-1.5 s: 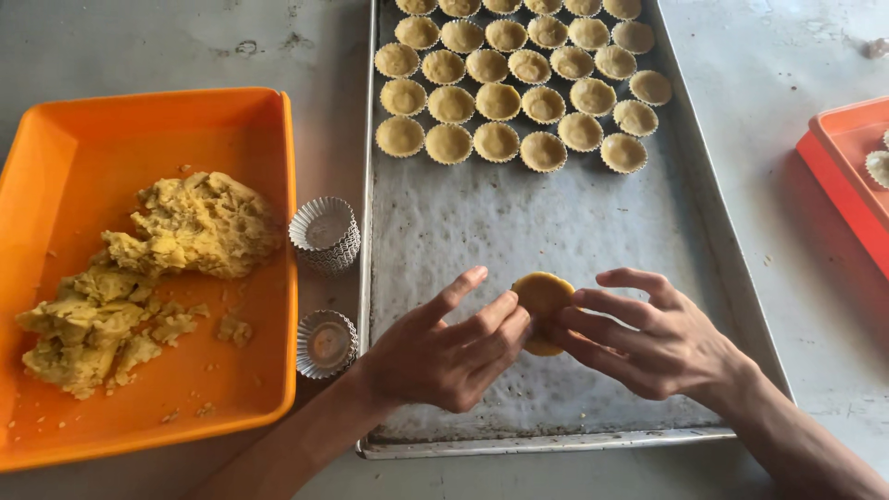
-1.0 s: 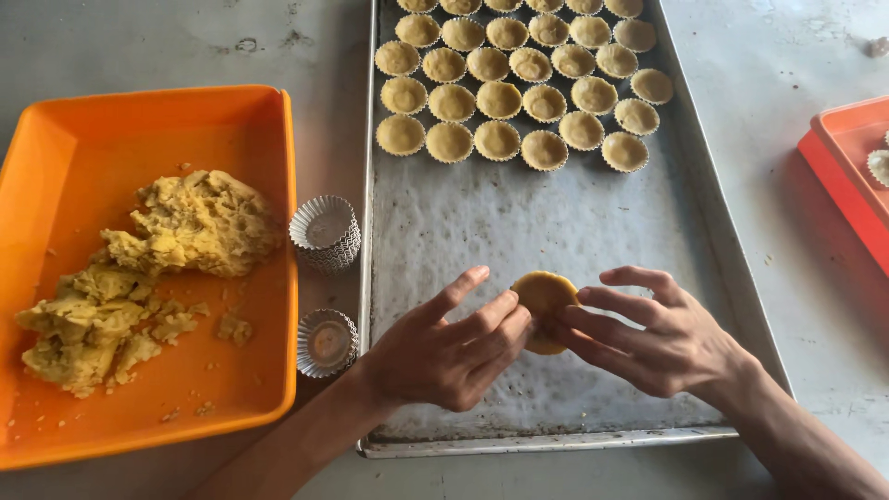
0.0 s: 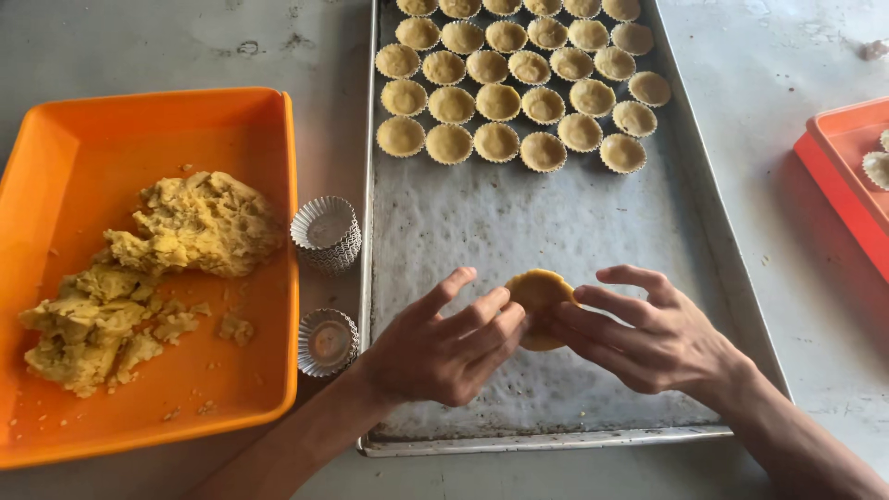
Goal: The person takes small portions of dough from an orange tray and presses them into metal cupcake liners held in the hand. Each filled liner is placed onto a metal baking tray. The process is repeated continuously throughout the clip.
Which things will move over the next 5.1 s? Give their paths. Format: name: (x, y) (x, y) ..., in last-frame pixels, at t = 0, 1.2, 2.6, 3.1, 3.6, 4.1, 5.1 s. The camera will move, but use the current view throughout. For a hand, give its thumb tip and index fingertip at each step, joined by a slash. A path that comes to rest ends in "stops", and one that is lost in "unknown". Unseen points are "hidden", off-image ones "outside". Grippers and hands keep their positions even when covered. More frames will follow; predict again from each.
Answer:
fluted metal liner lined with dough: (538, 308) (533, 309) (537, 305) (539, 308) (537, 305) (541, 300) (558, 325)
left hand: (507, 332)/(521, 320) (518, 331)/(522, 321) (515, 325)/(525, 315) (524, 327)/(528, 318) (524, 332)/(524, 324) (518, 332)/(520, 321) (525, 344)/(538, 338)
right hand: (574, 336)/(555, 327) (565, 334)/(547, 319) (564, 327)/(554, 313) (566, 329)/(551, 324) (558, 322)/(554, 320) (559, 325)/(553, 308) (548, 335)/(522, 316)

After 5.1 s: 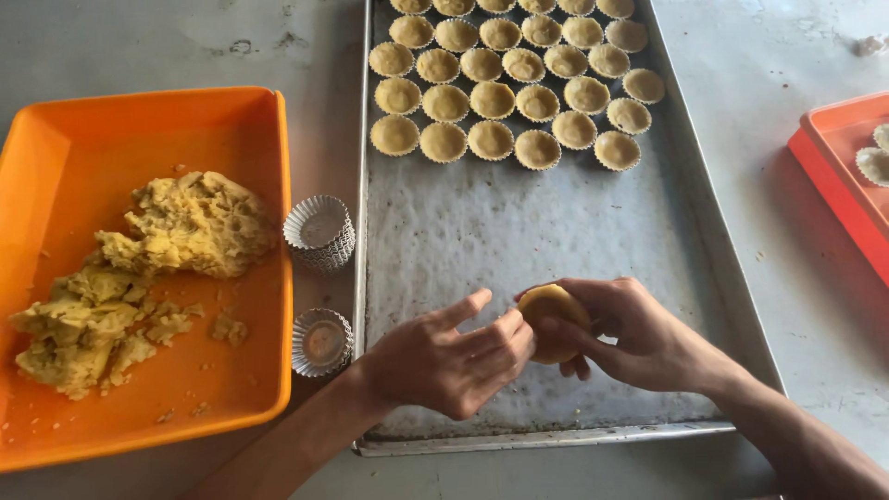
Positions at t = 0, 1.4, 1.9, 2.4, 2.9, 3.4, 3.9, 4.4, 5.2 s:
fluted metal liner lined with dough: (551, 322) (556, 332) (559, 339) (554, 327) (554, 329) (556, 326) (559, 295) (552, 320) (540, 315)
left hand: (518, 342)/(532, 336) (524, 355)/(528, 346) (527, 355)/(526, 348) (514, 346)/(521, 340) (514, 343)/(523, 342) (519, 341)/(524, 335) (529, 293)/(529, 269) (533, 305)/(537, 298) (529, 309)/(522, 284)
right hand: (541, 332)/(516, 314) (540, 346)/(514, 323) (540, 352)/(522, 339) (544, 337)/(515, 316) (550, 330)/(520, 308) (537, 340)/(524, 320) (567, 307)/(538, 262) (556, 313)/(533, 296) (538, 314)/(525, 282)

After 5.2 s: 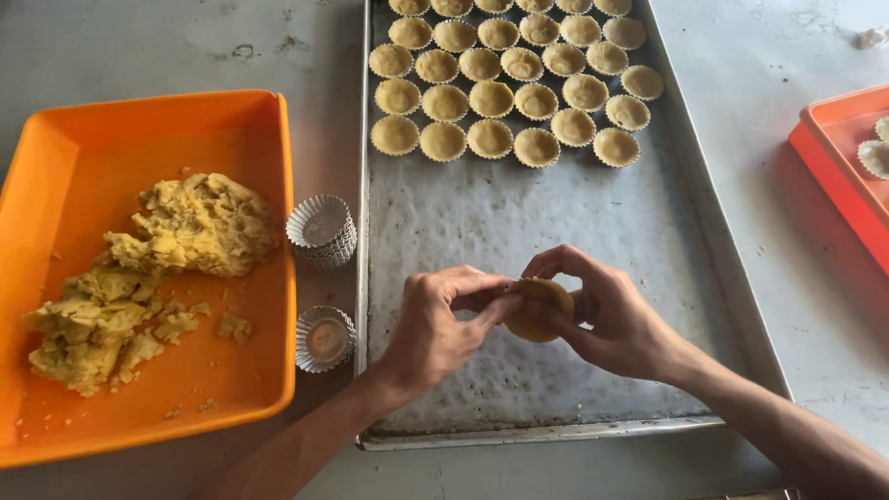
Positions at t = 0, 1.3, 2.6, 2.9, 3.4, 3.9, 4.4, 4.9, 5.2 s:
left hand: (526, 302)/(520, 279) (517, 291)/(522, 282) (510, 285)/(516, 281) (503, 280)/(518, 278) (510, 295)/(513, 284) (524, 298)/(517, 282) (515, 291)/(516, 275) (513, 309)/(515, 283) (513, 298)/(514, 279)
right hand: (536, 308)/(523, 276) (536, 306)/(518, 285) (534, 302)/(522, 296) (537, 297)/(530, 291) (531, 301)/(516, 291) (532, 287)/(522, 277) (535, 294)/(516, 277) (526, 307)/(511, 282) (530, 300)/(515, 289)

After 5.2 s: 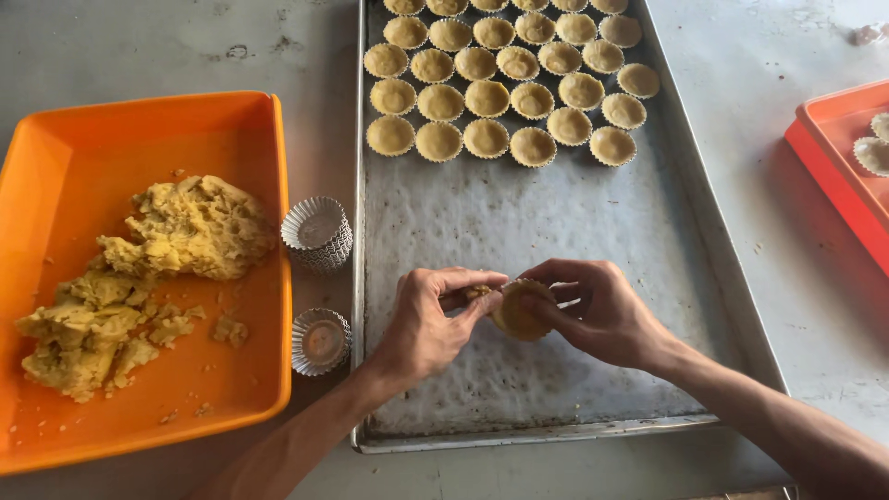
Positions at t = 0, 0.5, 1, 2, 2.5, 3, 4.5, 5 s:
fluted metal liner lined with dough: (525, 308) (522, 311) (533, 300) (530, 302) (528, 314) (511, 302) (614, 202) (658, 173)
small portion of yellow dough: (478, 293) (477, 296) (483, 291) (469, 291) (473, 299) (459, 288) hidden (434, 256)
left hand: (509, 297)/(510, 278) (510, 308)/(508, 282) (513, 292)/(508, 276) (506, 288)/(501, 282) (510, 298)/(506, 292) (499, 289)/(496, 278) (466, 256)/(428, 318) (455, 245)/(465, 246)
right hand: (526, 299)/(511, 287) (523, 307)/(508, 291) (529, 292)/(516, 274) (534, 283)/(512, 280) (529, 290)/(509, 290) (515, 312)/(499, 281) (615, 234)/(615, 229) (674, 196)/(671, 203)

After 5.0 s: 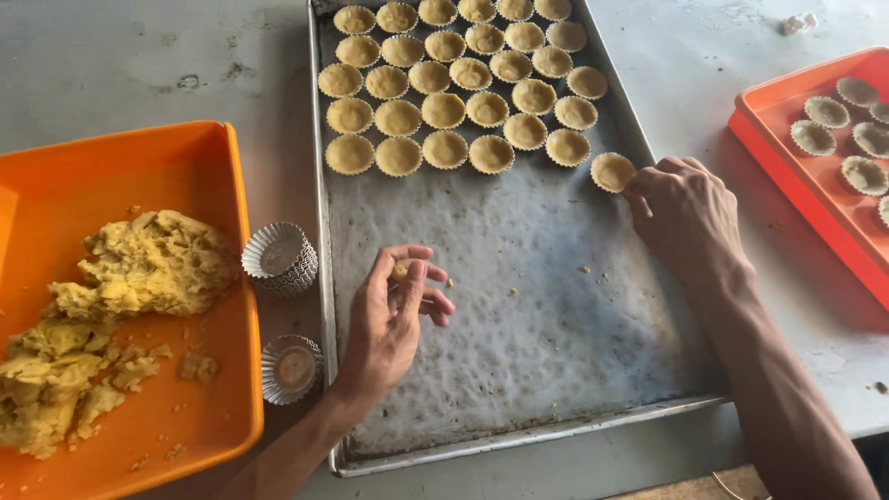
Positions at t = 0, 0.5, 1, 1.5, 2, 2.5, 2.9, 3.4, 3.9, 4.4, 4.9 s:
empty fluted metal liner: (290, 368) (290, 368) (290, 368) (290, 368) (290, 368) (290, 368) (290, 368) (290, 368) (290, 368) (289, 365) (291, 348)
small portion of yellow dough: (399, 274) (433, 280) hidden hidden hidden (441, 288) (440, 288) (396, 322) (301, 337) (216, 350) (140, 362)
left hand: (417, 261)/(430, 260) (440, 281)/(452, 258) (451, 288)/(450, 279) (454, 285)/(453, 283) (465, 285)/(457, 284) (472, 283)/(472, 294) (460, 278)/(470, 285) (430, 341)/(441, 337) (193, 308)/(192, 317) (162, 363)/(169, 333) (132, 389)/(144, 358)
right hand: (629, 192)/(627, 200) (626, 183)/(638, 190) (596, 214)/(592, 204) (578, 275)/(583, 272) (507, 291)/(508, 294) (473, 306)/(457, 274) (475, 293)/(465, 261) (453, 372)/(459, 286) (349, 404)/(325, 369) (284, 357)/(297, 330) (299, 328)/(296, 325)

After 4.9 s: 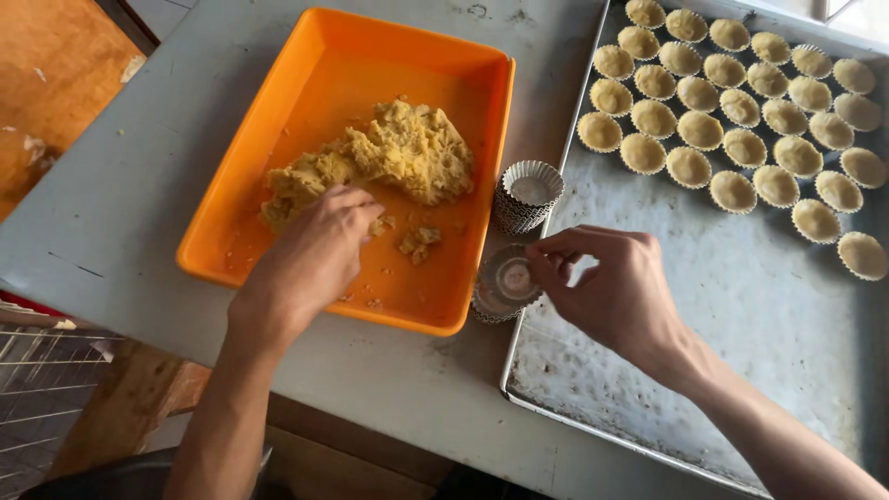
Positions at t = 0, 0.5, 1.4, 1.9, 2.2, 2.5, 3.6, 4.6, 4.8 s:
empty fluted metal liner: (513, 276) (627, 313) (687, 331) (686, 333) (682, 334) (682, 335) (671, 336) (660, 341) (664, 340)
small portion of yellow dough: (376, 225) (378, 218) (394, 204) (407, 194) (411, 211) (419, 198) (440, 163) (443, 197) (438, 209)
left hand: (365, 243)/(377, 224) (361, 235)/(374, 208) (409, 253)/(433, 225) (405, 183)/(429, 168) (396, 118)/(400, 189) (477, 119)/(431, 187) (469, 178)/(434, 186) (482, 206)/(486, 192) (441, 226)/(460, 206)
right hand: (537, 263)/(533, 259) (650, 306)/(648, 294) (712, 326)/(709, 315) (709, 328)/(706, 317) (706, 330)/(703, 319) (704, 332)/(702, 317) (702, 329)/(700, 323) (686, 335)/(679, 322) (691, 337)/(682, 327)

